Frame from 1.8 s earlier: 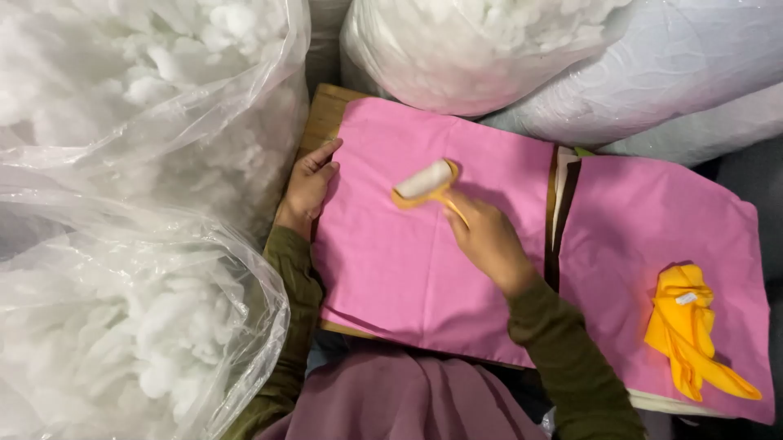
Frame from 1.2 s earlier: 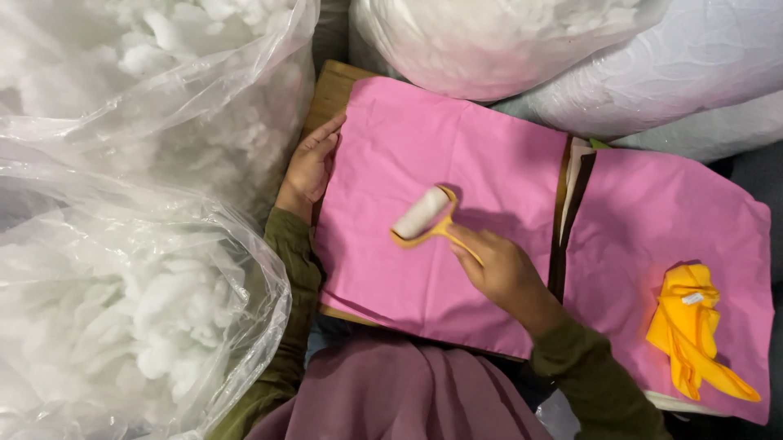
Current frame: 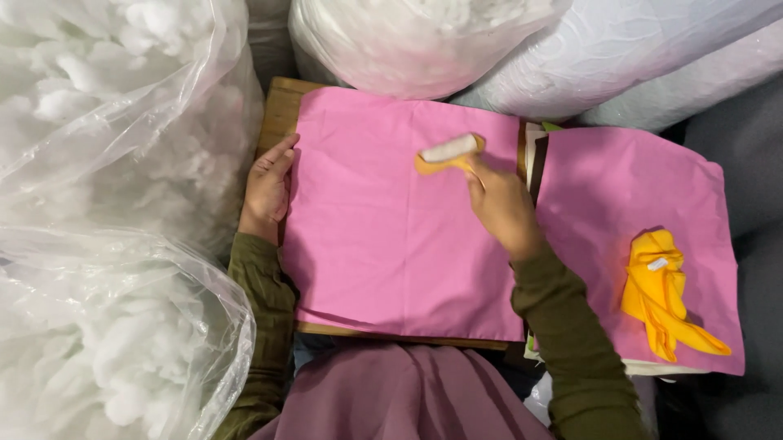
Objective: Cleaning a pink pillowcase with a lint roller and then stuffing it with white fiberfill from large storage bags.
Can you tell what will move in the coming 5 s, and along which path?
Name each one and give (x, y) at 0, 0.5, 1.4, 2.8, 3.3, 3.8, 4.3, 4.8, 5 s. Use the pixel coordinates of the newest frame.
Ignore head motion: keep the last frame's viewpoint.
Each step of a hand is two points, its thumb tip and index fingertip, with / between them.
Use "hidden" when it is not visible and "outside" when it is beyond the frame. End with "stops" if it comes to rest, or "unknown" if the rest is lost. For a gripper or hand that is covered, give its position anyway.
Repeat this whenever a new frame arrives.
pink pillowcase: (406, 216) (406, 216) (406, 216) (475, 208) (417, 243) (405, 220) stops
lint roller with orange handle: (453, 158) (490, 232) (492, 188) outside (554, 106) (434, 201) (389, 146) (448, 278) (375, 235)
left hand: (288, 152)/(289, 136) (292, 150)/(292, 134) (336, 284)/(318, 234) (251, 151)/(247, 125) (364, 193)/(366, 143) (325, 161)/(325, 129) (305, 146)/(305, 125) stops
right hand: (469, 178)/(461, 161) (511, 263)/(505, 238) (501, 229)/(502, 195) (730, 110)/(778, 106) (531, 153)/(569, 129) (460, 229)/(447, 204) (414, 170)/(397, 147) (484, 298)/(465, 273) (409, 259)/(389, 237)

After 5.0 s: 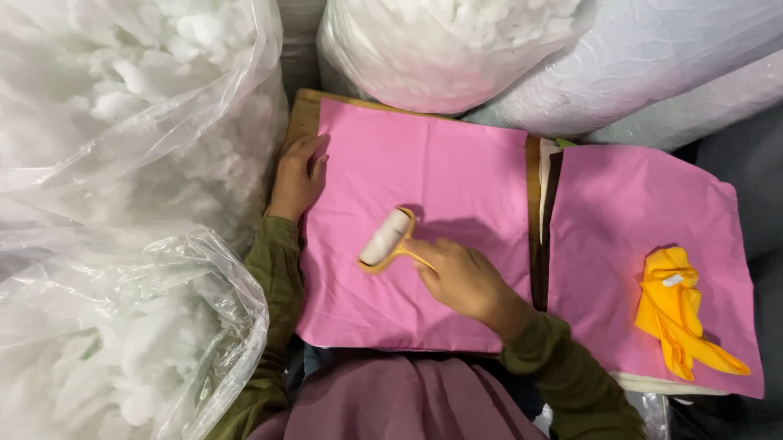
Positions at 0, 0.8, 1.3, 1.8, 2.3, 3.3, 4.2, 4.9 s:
pink pillowcase: (420, 230) (420, 230) (420, 230) (420, 230) (420, 230) (418, 231) (441, 220) (465, 210)
lint roller with orange handle: (391, 243) (518, 280) (484, 145) (515, 253) (423, 193) (641, 230) stops
left hand: (322, 155)/(325, 135) (339, 165)/(339, 146) (149, 382)/(172, 282) (137, 309)/(143, 218) (369, 191)/(371, 171) (441, 359)/(451, 329) (352, 240)/(363, 228) (323, 178)/(350, 165)
right hand: (424, 268)/(405, 246) (537, 314)/(523, 286) (501, 172)/(491, 147) (538, 285)/(524, 260) (435, 225)/(427, 204) (568, 295)/(584, 274) (550, 260)/(543, 253) (599, 194)/(582, 200)

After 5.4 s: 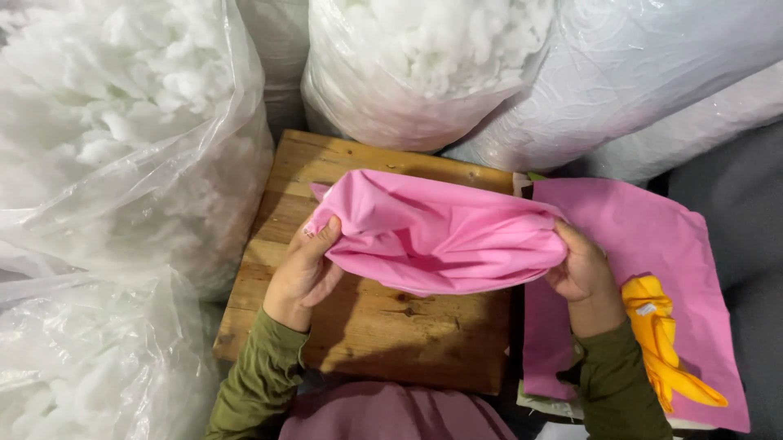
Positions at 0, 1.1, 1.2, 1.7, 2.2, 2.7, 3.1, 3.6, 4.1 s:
pink pillowcase: (440, 232) (427, 237) (428, 234) (436, 257) (436, 241) (427, 227) (430, 239) (421, 234) (408, 244)
left hand: (339, 224)/(346, 193) (301, 208)/(314, 209) (313, 204)/(328, 208) (372, 264)/(361, 273) (311, 215)/(331, 197) (348, 251)/(327, 186) (326, 222)/(342, 220) (308, 225)/(329, 203) (298, 225)/(293, 190)
right hand: (550, 221)/(541, 227) (537, 259)/(548, 228) (515, 282)/(533, 228) (546, 205)/(534, 220) (548, 205)/(535, 205) (533, 220)/(517, 219) (520, 222)/(515, 204) (528, 224)/(520, 215) (518, 233)/(502, 228)

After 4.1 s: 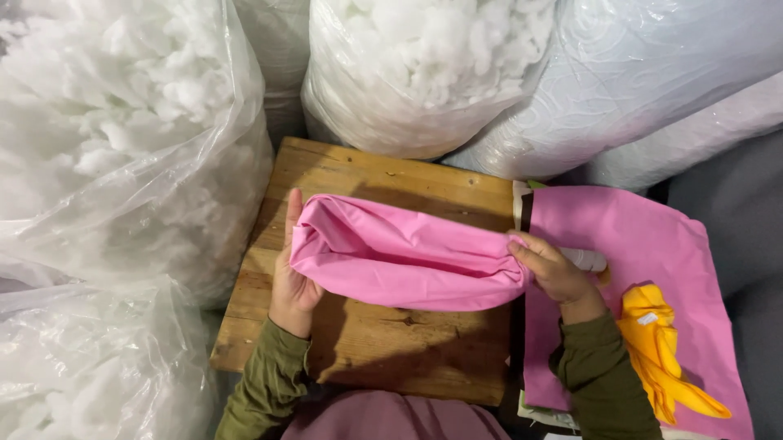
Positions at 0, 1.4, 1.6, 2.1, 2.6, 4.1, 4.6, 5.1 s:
pink pillowcase: (410, 254) (422, 251) (420, 250) (414, 248) (414, 255) (398, 234) stops
handful of white fiberfill: hidden hidden hidden hidden hidden (478, 206) (418, 257) (431, 234)
left hand: (301, 235)/(296, 200) (348, 250)/(359, 229) (345, 257)/(351, 237) (340, 248)/(340, 226) (379, 286)/(394, 221) (409, 220)/(441, 129) (414, 267)/(424, 231) (398, 255)/(403, 217)
right hand: (521, 244)/(505, 240) (495, 256)/(487, 240) (490, 289)/(487, 230) (490, 274)/(477, 238) (457, 300)/(439, 230) (489, 226)/(477, 206) (437, 276)/(419, 251) (450, 259)/(460, 237)

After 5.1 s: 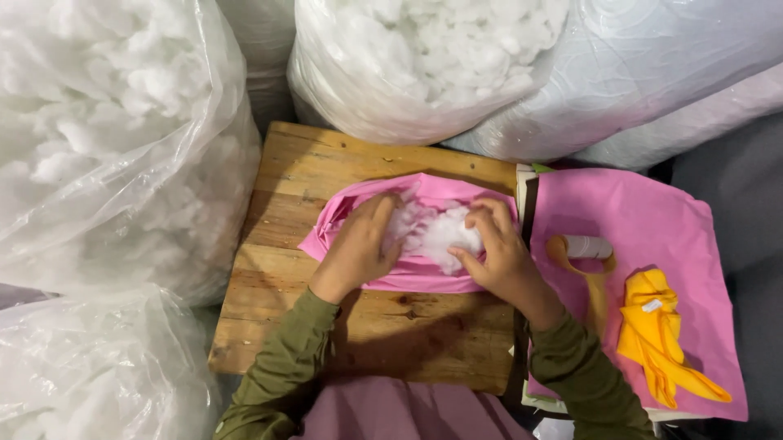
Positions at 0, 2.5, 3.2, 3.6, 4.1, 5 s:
handful of white fiberfill: hidden (612, 84) (438, 216) (429, 217) (430, 223) (438, 233)
right hand: (453, 253)/(463, 230) (600, 136)/(625, 104) (429, 250)/(437, 221) (425, 241)/(422, 205) (456, 239)/(446, 213) (462, 261)/(454, 237)

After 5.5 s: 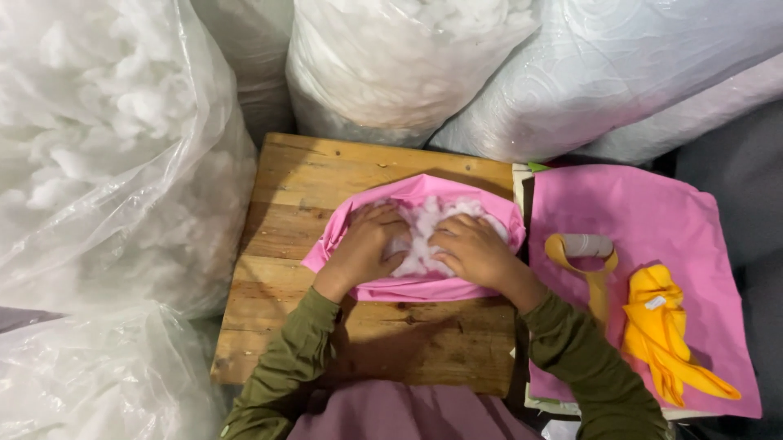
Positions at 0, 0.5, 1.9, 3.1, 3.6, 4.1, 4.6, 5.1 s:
handful of white fiberfill: hidden hidden hidden hidden outside (442, 99) (441, 243) (409, 237)
left hand: (400, 256)/(405, 235) (349, 231)/(334, 230) (351, 258)/(343, 191) unknown
right hand: (437, 258)/(436, 247) (517, 231)/(519, 222) (514, 266)/(509, 201) unknown

